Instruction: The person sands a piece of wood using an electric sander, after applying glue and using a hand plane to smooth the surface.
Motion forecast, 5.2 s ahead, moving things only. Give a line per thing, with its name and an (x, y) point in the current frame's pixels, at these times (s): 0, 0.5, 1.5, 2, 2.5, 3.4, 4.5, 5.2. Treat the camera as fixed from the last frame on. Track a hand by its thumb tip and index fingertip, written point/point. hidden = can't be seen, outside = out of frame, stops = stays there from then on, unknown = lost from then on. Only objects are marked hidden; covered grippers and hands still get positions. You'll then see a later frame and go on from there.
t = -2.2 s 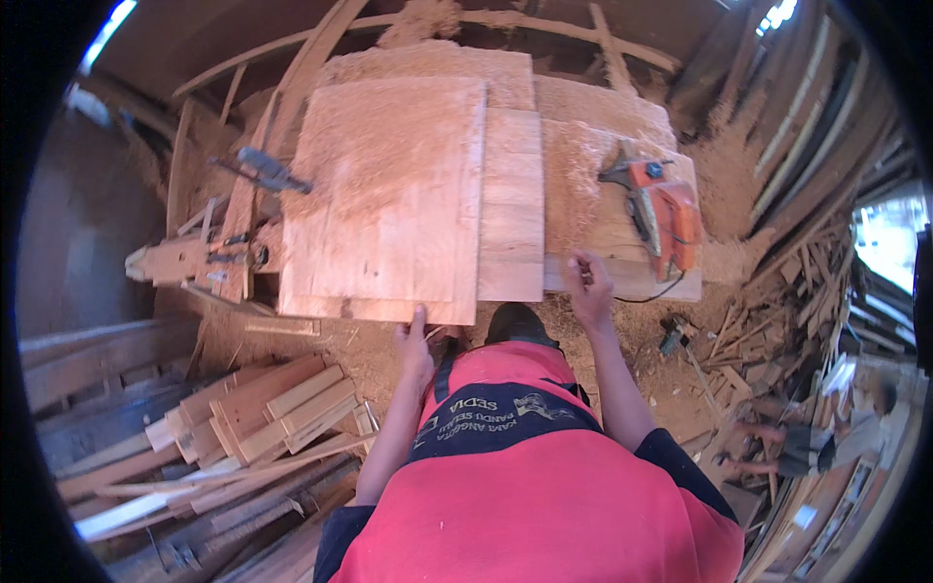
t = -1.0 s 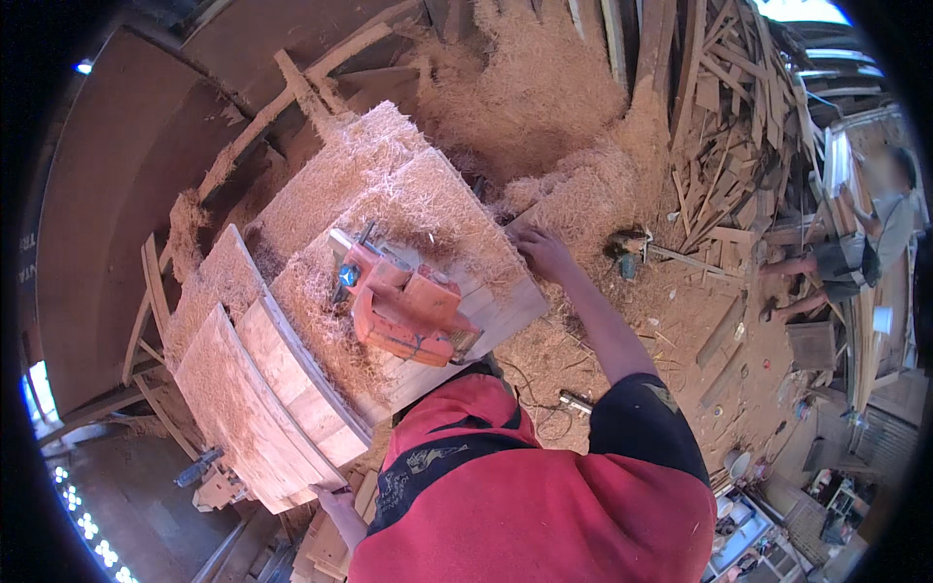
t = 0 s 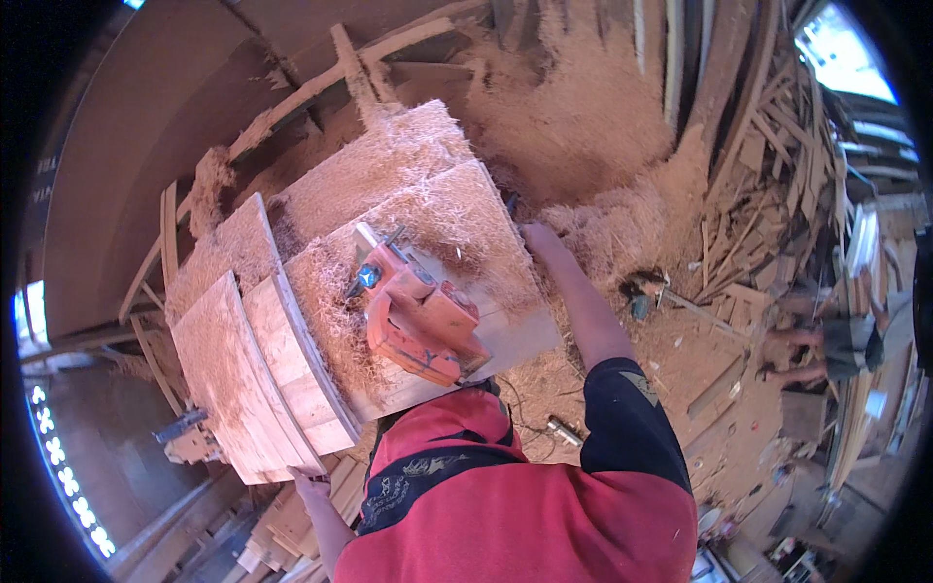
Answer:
left hand: (283, 463)/(299, 460) (286, 474)/(302, 468) (297, 466)/(314, 465) (298, 463)/(314, 462) (298, 465)/(315, 464) (304, 458)/(321, 451) (368, 497)/(381, 491) (396, 511)/(407, 512)
right hand: (526, 242)/(521, 236) (551, 203)/(551, 195) (532, 221)/(539, 218) (531, 219)/(540, 215) (532, 218)/(543, 215) (279, 396)/(279, 385) (294, 492)/(294, 485) (274, 394)/(280, 385)

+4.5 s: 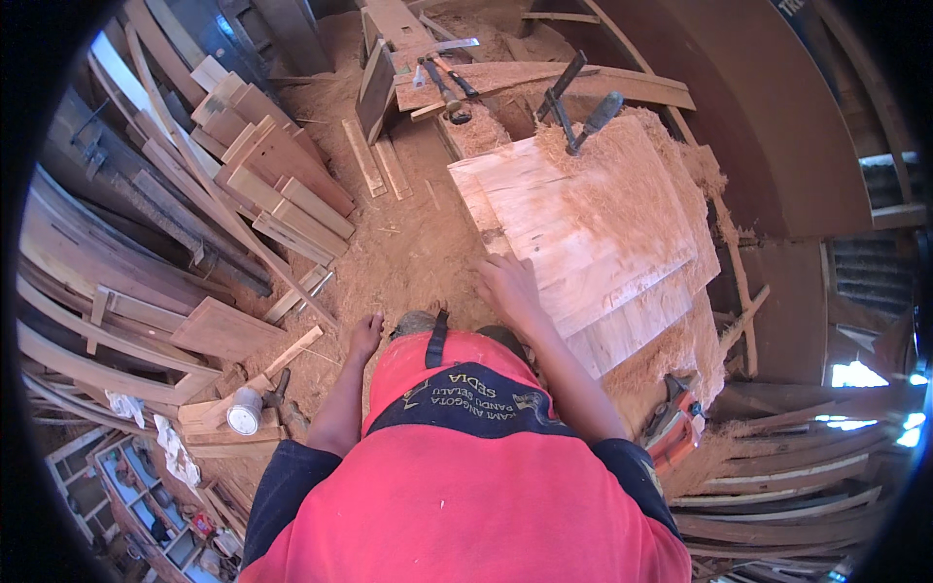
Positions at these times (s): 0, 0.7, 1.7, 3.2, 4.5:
left hand: (380, 312)/(381, 324) (367, 353)/(360, 360) (465, 266)/(453, 277) (373, 386)/(373, 399) (373, 380)/(373, 393)
right hand: (476, 278)/(486, 280) (605, 285)/(606, 288) stops

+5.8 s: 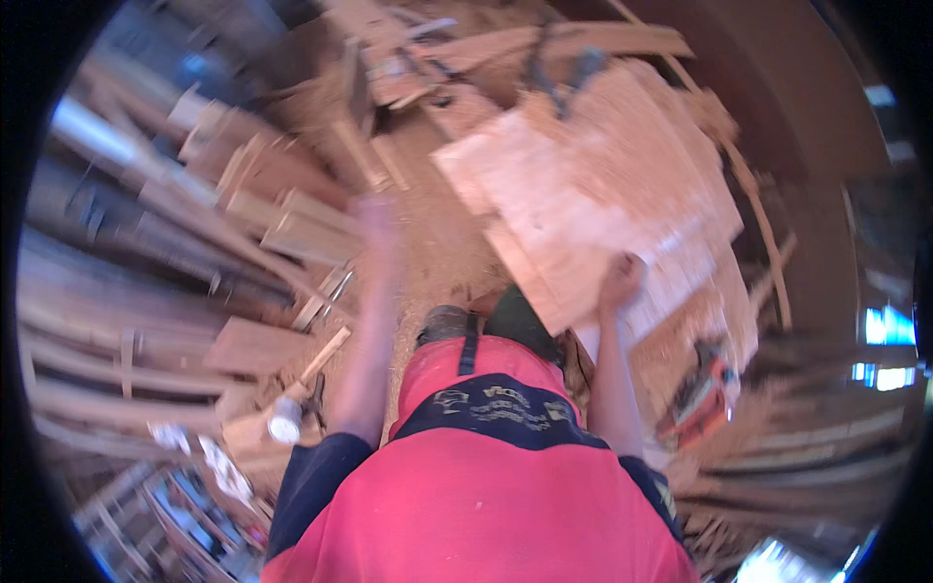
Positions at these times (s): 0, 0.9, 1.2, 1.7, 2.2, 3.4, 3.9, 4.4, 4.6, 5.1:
orange electric planer: (701, 398) (697, 398) (702, 395) (699, 418) (671, 432) (500, 299) (471, 280) (437, 279) (437, 280) (441, 285)
left hand: (444, 241)/(451, 230) (344, 305)/(357, 308) (467, 343)/(469, 347) (364, 307)/(373, 309) (518, 284)/(515, 268) (439, 284)/(424, 271) (424, 269)/(398, 258) (388, 265)/(365, 259) (389, 266)/(364, 260) (391, 273)/(370, 265)
right hand: (622, 256)/(627, 255) (707, 413)/(722, 412) (700, 401)/(706, 398) (714, 426)/(712, 426) (692, 449)/(685, 449) (519, 314)/(509, 306) (496, 277)/(483, 288) (456, 260)/(449, 285) (458, 264)/(451, 280) (461, 271)/(460, 290)

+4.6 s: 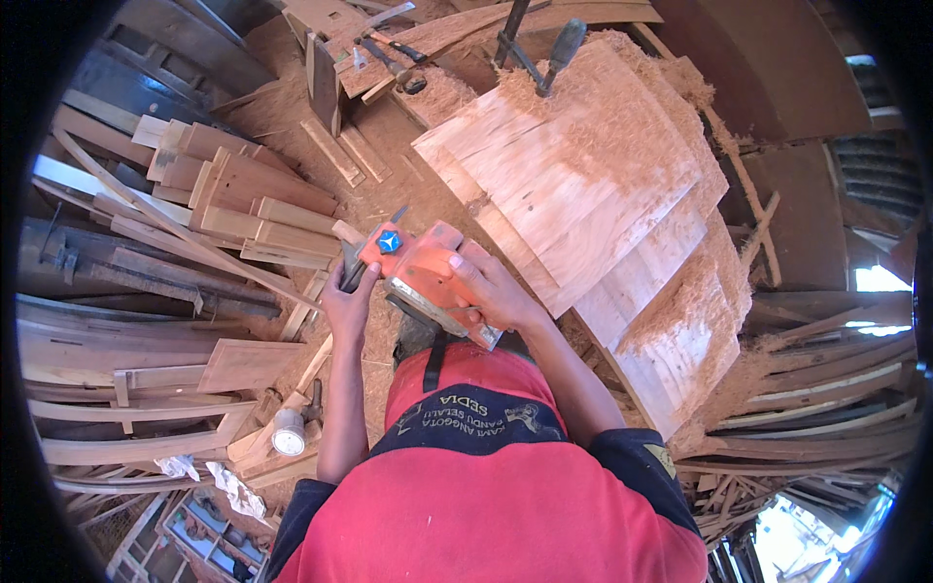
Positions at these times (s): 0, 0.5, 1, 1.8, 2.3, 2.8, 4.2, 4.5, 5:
orange electric planer: (429, 274) (434, 280) (434, 279) (444, 281) (510, 267) (512, 257) (453, 188) (532, 285) (440, 179)
left hand: (376, 266)/(349, 261) (379, 272)/(356, 266) (381, 271)/(363, 266) (388, 269)/(364, 258) (471, 253)/(433, 231) (476, 245)/(434, 221) (420, 172)/(392, 155) (499, 279)/(454, 247) (411, 166)/(385, 152)
right hand: (453, 258)/(446, 274) (458, 265)/(457, 284) (460, 264)/(455, 286) (462, 285)/(462, 304) (525, 299)/(523, 277) (535, 289)/(531, 277) (471, 201)/(469, 196) (558, 333)/(557, 308) (445, 179)/(452, 136)

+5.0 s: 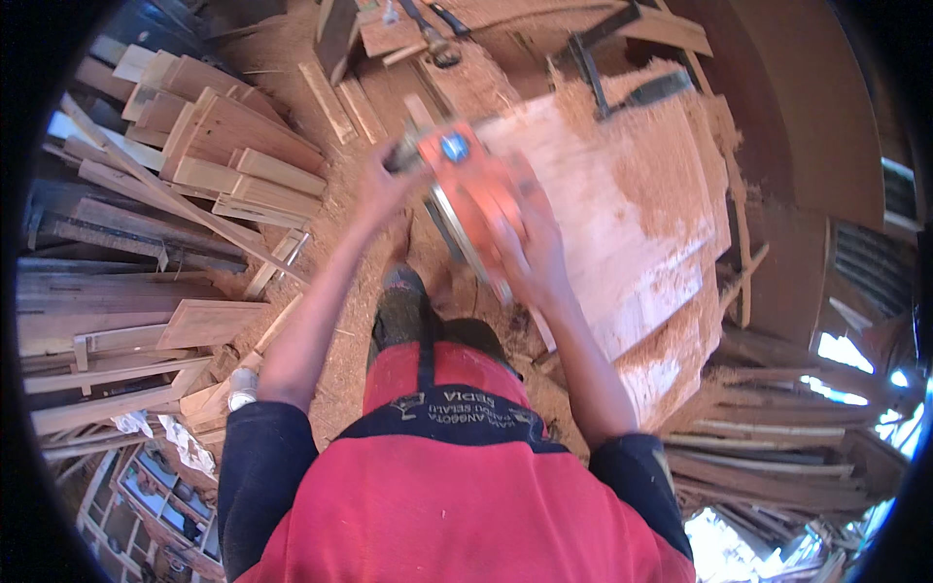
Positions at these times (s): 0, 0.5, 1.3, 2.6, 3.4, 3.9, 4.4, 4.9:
orange electric planer: (474, 198) (552, 346) (486, 223) (559, 377) (544, 347) (515, 286) (435, 199) (511, 374)
left hand: (436, 167)/(405, 139) (517, 331)/(476, 283) (448, 202)/(414, 169) (522, 348)/(488, 309) (507, 318)/(473, 278) (471, 250)/(438, 217) (352, 139)/(357, 124) (456, 348)/(429, 316)
right hand: (494, 220)/(509, 164) (577, 394)/(566, 382) (509, 263)/(509, 240) (575, 428)/(573, 397) (562, 401)/(561, 370) (533, 340)/(533, 301) (452, 256)/(459, 233) (528, 438)/(528, 404)

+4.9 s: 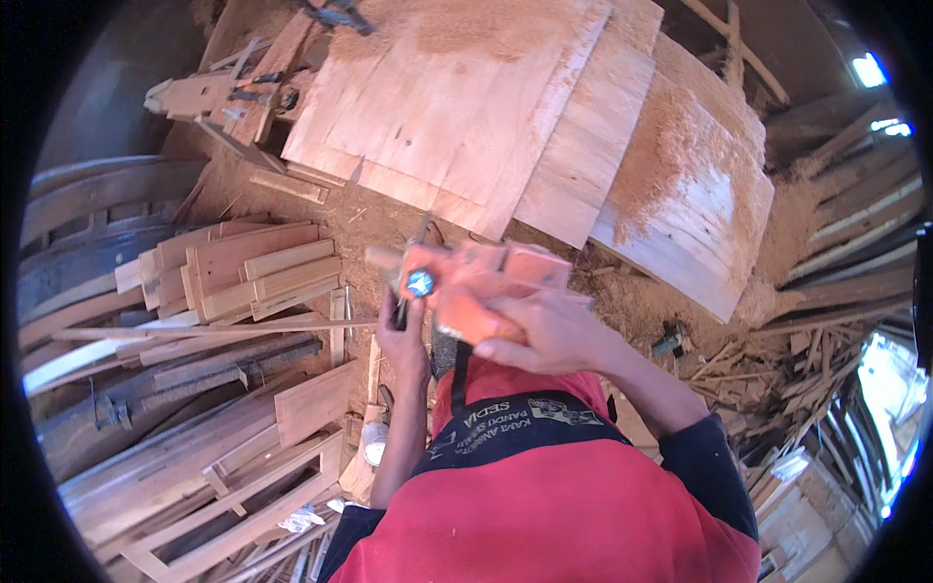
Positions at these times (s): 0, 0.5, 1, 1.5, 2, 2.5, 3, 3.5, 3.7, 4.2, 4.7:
orange electric planer: (474, 293) (457, 235) (324, 187) (254, 162) (426, 251) (744, 319) (745, 238) (737, 240) (736, 238) (736, 244) (721, 191)
left hand: (417, 299)/(391, 286) (424, 238)/(394, 226) (324, 192)/(312, 190) (256, 165)/(253, 170) (363, 279)/(360, 264) (407, 278)/(414, 289) (391, 314)/(395, 318) (398, 173)/(364, 158) (430, 194)/(405, 176) (411, 291)/(402, 288) (274, 102)/(263, 98)
right hand: (487, 355)/(494, 315) (486, 281)/(483, 237) (347, 212)/(367, 192) (244, 173)/(256, 136) (476, 314)/(484, 261) (750, 321)/(758, 310) (747, 221)/(754, 215) (751, 217)/(755, 203) (752, 213)/(757, 200) (762, 212)/(780, 215) outside

